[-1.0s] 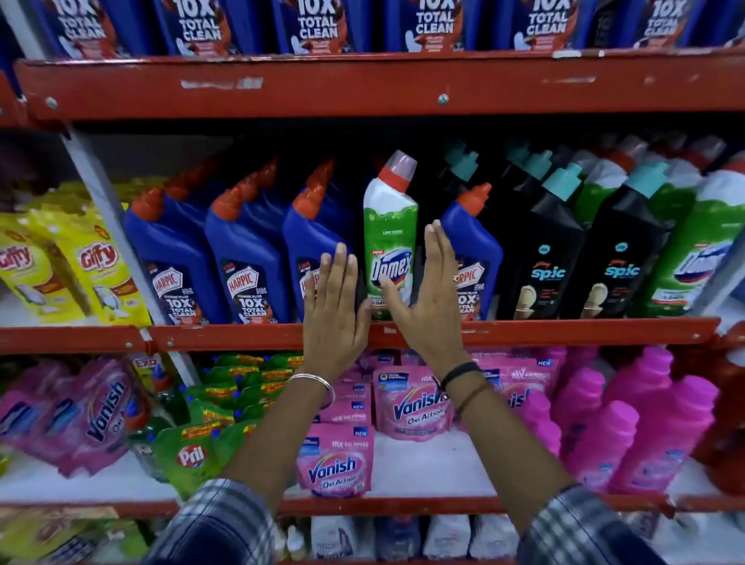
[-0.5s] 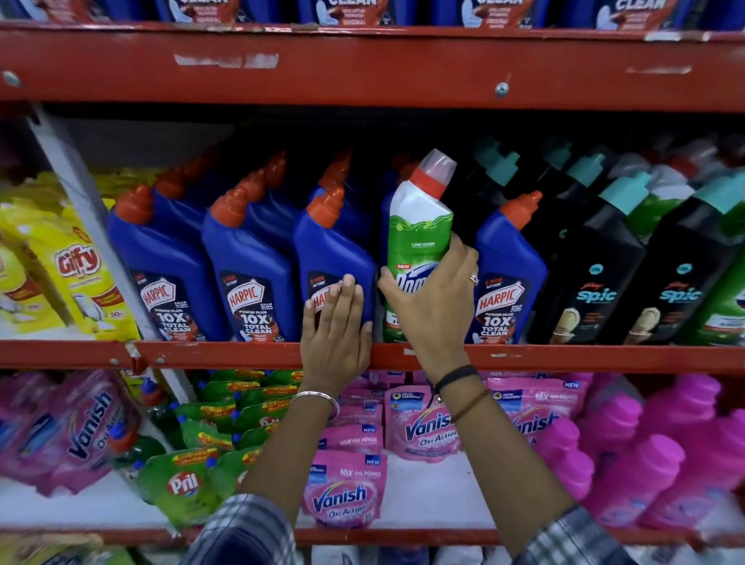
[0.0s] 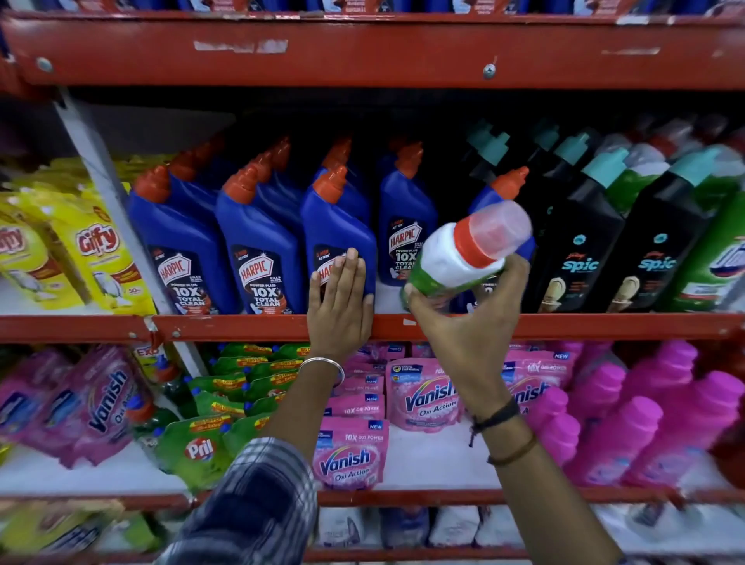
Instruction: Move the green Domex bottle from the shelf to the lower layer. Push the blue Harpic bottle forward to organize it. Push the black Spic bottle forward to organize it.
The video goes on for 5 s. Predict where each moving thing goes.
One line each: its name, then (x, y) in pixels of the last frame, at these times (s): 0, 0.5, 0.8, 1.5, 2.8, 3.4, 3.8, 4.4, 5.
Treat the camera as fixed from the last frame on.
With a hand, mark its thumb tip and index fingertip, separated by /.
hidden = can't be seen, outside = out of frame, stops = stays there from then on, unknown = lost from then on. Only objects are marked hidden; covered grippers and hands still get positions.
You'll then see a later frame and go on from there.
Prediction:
green Domex bottle: (460, 259) (460, 380) (447, 418) (445, 430) stops
blue Harpic bottle: (501, 215) (501, 215) (501, 215) (501, 215) (416, 244) stops
black Spic bottle: (655, 240) (655, 240) (655, 240) (655, 240) (655, 240) (655, 240) (655, 240) (664, 241) (647, 215)
right hand: (413, 285)/(481, 249) (428, 400)/(480, 367) (422, 432)/(464, 404) (442, 400)/(489, 384) (379, 276)/(451, 254) (391, 292)/(459, 265) (619, 279)/(670, 273) (610, 261)/(695, 249) (577, 240)/(676, 221)

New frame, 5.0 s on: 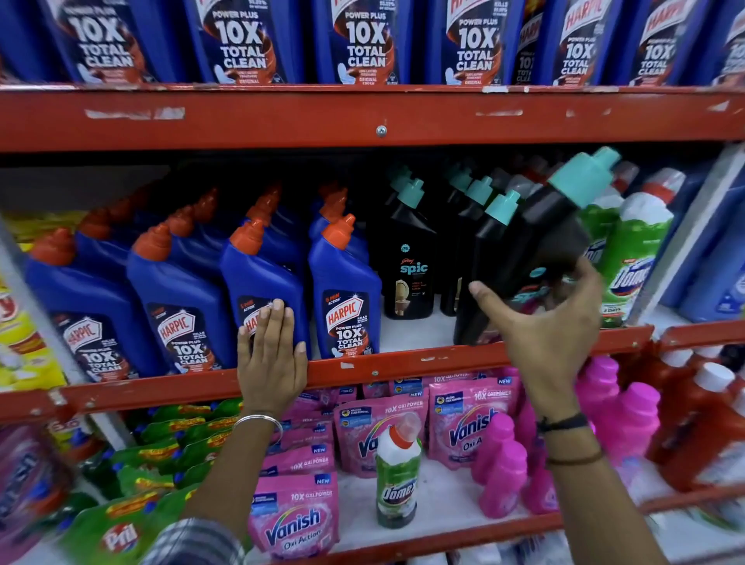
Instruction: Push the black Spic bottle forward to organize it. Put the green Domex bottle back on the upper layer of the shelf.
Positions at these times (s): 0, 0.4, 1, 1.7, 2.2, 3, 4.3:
green Domex bottle: (398, 473) (398, 473) (398, 473) (398, 473) (399, 462) (522, 339) (573, 258)
black Spic bottle: (536, 250) (438, 268) (421, 276) stops
right hand: (480, 277)/(562, 254) (398, 288)/(469, 263) (389, 295)/(458, 268) (382, 442)/(436, 408) (370, 485)/(415, 456) (485, 354)/(532, 330) (544, 262)/(600, 251)

